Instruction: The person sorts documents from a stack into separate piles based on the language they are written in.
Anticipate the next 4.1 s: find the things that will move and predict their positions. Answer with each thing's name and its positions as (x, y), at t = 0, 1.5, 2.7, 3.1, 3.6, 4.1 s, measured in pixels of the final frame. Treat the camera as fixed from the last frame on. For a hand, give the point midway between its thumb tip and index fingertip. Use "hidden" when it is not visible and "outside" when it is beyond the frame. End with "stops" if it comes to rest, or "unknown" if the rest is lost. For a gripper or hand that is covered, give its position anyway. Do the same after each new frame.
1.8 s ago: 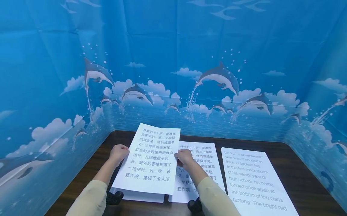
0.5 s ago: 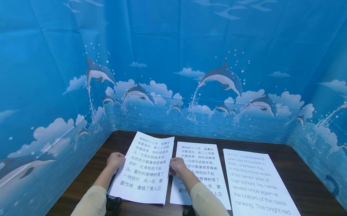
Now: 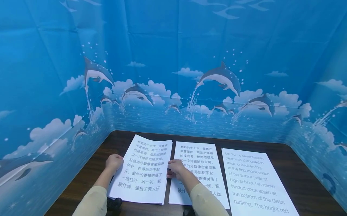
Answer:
left hand: (117, 162) (135, 150) (163, 153) (168, 157) (170, 161) (169, 160)
right hand: (164, 165) (189, 152) (218, 155) (223, 160) (221, 165) (221, 165)

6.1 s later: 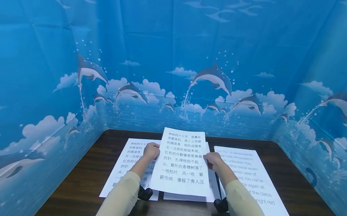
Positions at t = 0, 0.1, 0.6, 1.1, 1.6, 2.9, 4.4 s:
white sheet with Chinese text: (182, 159) (180, 159) (170, 155) (162, 155) (152, 157) (140, 167) (142, 167)
left hand: (155, 150) (154, 149) (143, 146) (134, 147) (124, 148) (112, 156) (113, 157)
right hand: (200, 157) (199, 156) (188, 152) (180, 152) (171, 153) (157, 161) (159, 162)

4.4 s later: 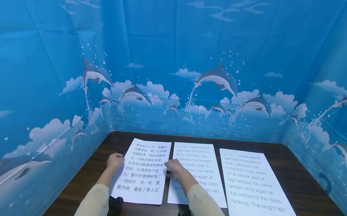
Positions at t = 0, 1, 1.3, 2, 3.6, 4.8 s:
left hand: (117, 158) (130, 151) (137, 150) (151, 149) (168, 160) (169, 165)
right hand: (163, 164) (179, 154) (186, 152) (207, 150) (218, 163) unknown

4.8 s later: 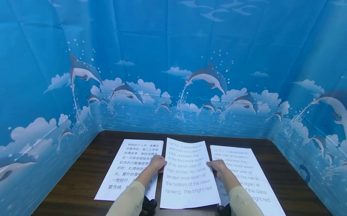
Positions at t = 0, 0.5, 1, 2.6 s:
white sheet with English text: (188, 171) (192, 165) (198, 161) hidden
left hand: (162, 163) (165, 159) (171, 153) unknown

